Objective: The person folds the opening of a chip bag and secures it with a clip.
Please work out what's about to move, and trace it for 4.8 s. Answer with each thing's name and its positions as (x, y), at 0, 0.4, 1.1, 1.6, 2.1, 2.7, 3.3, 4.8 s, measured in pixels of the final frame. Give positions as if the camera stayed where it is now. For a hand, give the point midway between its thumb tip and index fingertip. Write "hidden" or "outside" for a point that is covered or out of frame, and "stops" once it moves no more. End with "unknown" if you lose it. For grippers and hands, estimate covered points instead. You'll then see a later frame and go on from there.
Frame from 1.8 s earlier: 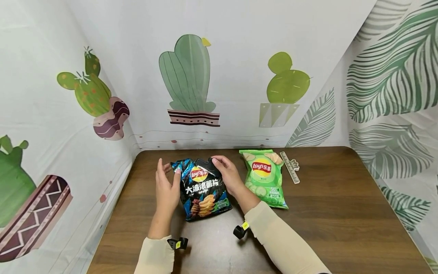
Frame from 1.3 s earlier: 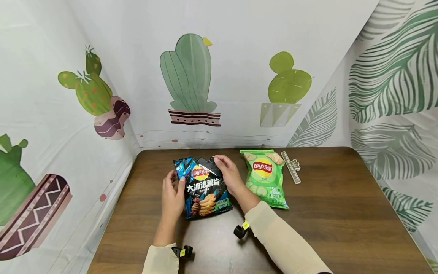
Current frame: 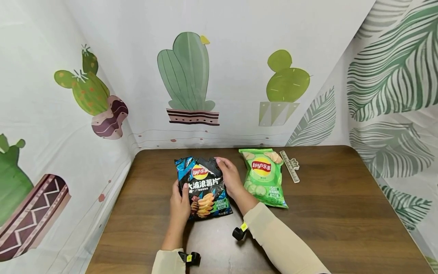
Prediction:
black and blue chip bag with black clip: (205, 189) (203, 189) (203, 188) (199, 184) stops
left hand: (184, 181) (183, 182) (182, 179) (179, 174) (178, 173) (176, 176) (177, 177) (175, 173)
right hand: (217, 159) (217, 161) (218, 170) (217, 178) (215, 178) (215, 178) (215, 178) (216, 173)

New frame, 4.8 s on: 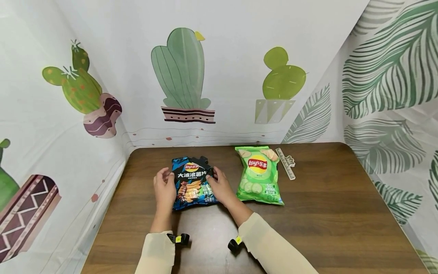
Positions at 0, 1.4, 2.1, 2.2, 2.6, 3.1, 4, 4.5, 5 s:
left hand: (171, 171) (191, 168) (201, 169) (203, 169) (209, 170) (216, 172) (226, 176) (231, 177) (236, 178)
right hand: (213, 171) (221, 163) (230, 158) (232, 157) (238, 155) (246, 154) (262, 153) (271, 153) (278, 156)

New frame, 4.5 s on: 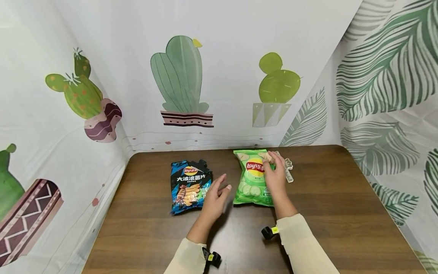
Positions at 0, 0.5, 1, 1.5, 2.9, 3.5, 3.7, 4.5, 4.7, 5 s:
green chip bag: (257, 177) (257, 177) (257, 177) (257, 177) (252, 179) (249, 178) (248, 178) (245, 177) stops
left hand: (229, 180) (234, 180) (236, 183) (240, 185) (238, 179) (235, 176) (235, 176) (231, 173) (227, 169) (220, 159)
right hand: (269, 156) (275, 158) (276, 163) (275, 167) (268, 167) (264, 167) (264, 167) (261, 163) stops

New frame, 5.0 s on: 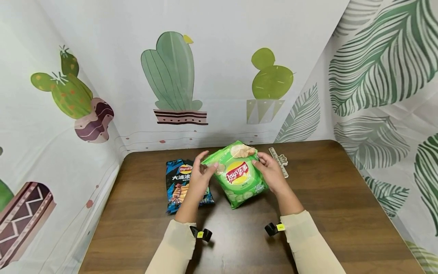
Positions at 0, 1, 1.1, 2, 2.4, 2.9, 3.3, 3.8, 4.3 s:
left hand: (214, 157) (234, 149) (234, 150) (229, 150) stops

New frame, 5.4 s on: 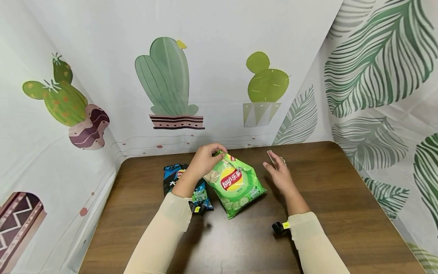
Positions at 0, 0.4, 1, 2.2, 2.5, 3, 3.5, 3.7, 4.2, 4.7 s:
right hand: (269, 157) (274, 156) (282, 156) (286, 160) stops

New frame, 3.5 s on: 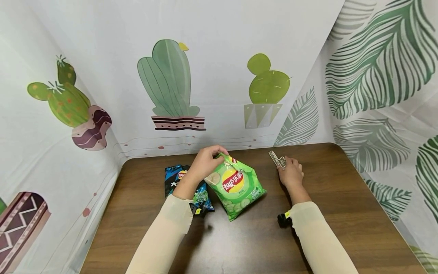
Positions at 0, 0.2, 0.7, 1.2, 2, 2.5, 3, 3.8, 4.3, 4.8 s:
beige bag clip: (279, 164) (279, 163) (278, 163) (277, 164) (274, 166) (272, 164) (270, 165) (267, 168) stops
right hand: (285, 161) (285, 160) (285, 159) (284, 161) (280, 161) (279, 161) (277, 161) (273, 164) stops

